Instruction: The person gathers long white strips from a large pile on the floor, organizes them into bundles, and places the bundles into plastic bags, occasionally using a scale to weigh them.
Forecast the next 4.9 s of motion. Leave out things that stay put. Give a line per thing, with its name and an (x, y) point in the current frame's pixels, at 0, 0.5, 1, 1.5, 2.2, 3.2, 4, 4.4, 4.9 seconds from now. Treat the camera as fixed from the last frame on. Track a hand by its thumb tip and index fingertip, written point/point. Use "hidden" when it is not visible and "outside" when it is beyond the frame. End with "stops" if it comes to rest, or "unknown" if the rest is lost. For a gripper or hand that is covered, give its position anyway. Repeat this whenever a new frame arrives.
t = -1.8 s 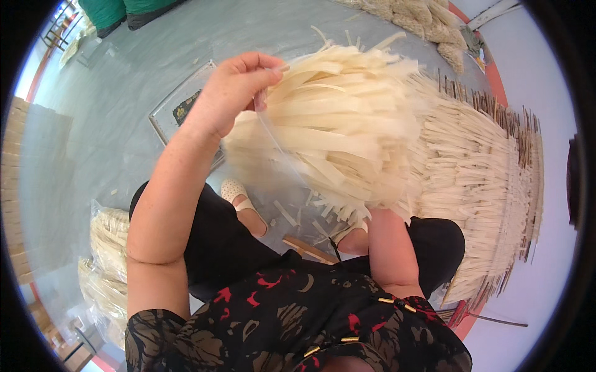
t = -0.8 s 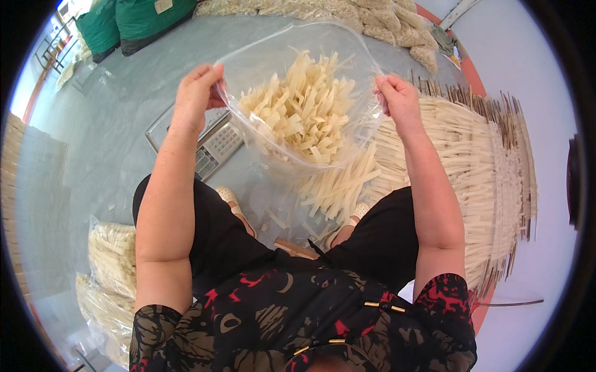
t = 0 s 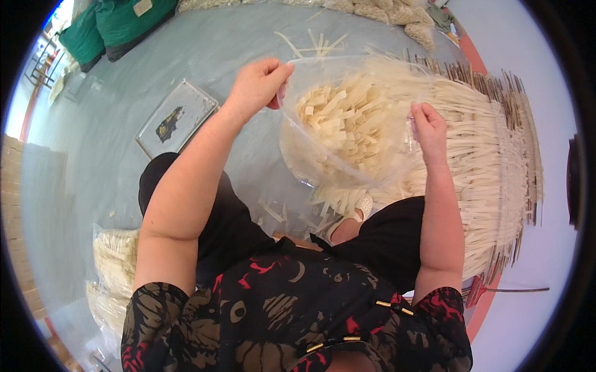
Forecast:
clear plastic zip bag: (346, 126) (323, 110) (314, 101) (313, 105) (300, 106) (301, 112) (322, 126) (312, 115) (296, 113)
bundle of white strips: (343, 123) (317, 116) (309, 113) (305, 117) (306, 111) (292, 123) (316, 117) (304, 116) (290, 113)
left hand: (293, 66)/(287, 81) (267, 62)/(262, 80) (241, 53)/(242, 72) (254, 65)/(249, 85) (266, 76)/(259, 85) (249, 69)/(241, 76) (276, 73)/(285, 92) (281, 80)/(292, 94) (214, 53)/(218, 67)
right hand: (414, 104)/(412, 117) (396, 87)/(390, 98) (393, 81)/(390, 96) (390, 88)/(394, 91) (277, 129)/(281, 115) (326, 198)/(330, 182) (354, 54)/(357, 63) (319, 58)/(328, 64) (369, 95)/(366, 90)

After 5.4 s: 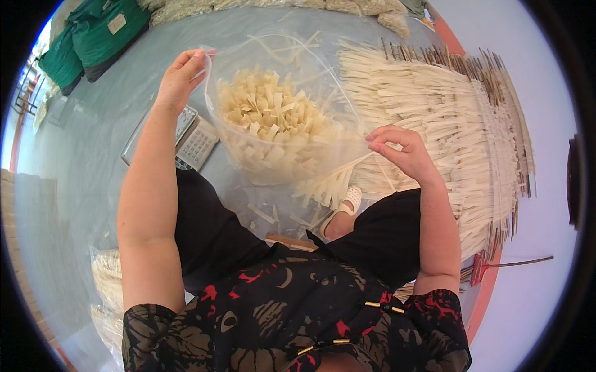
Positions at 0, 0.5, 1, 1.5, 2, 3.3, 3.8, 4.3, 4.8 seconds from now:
clear plastic zip bag: (282, 116) (270, 134) (276, 133) (276, 139) (278, 140) (274, 141) stops
bundle of white strips: (272, 121) (269, 138) (272, 135) (280, 144) (282, 147) (279, 147) (278, 147) (261, 134) (263, 138)
left hand: (201, 56)/(206, 53) (145, 91)/(152, 92) (196, 72)/(195, 66) (341, 119)/(337, 110) (321, 120)/(317, 116) (327, 121)/(320, 118) (327, 121)/(320, 117) (361, 120)/(360, 105) (349, 121)/(346, 117)
right hand: (376, 150)/(375, 147) (388, 128)/(389, 128) (386, 133)/(392, 108) (370, 128)/(366, 125) (375, 122)/(368, 121) (359, 119)/(355, 116) (369, 117)/(365, 113) (374, 124)/(370, 120) (377, 127)/(375, 123)

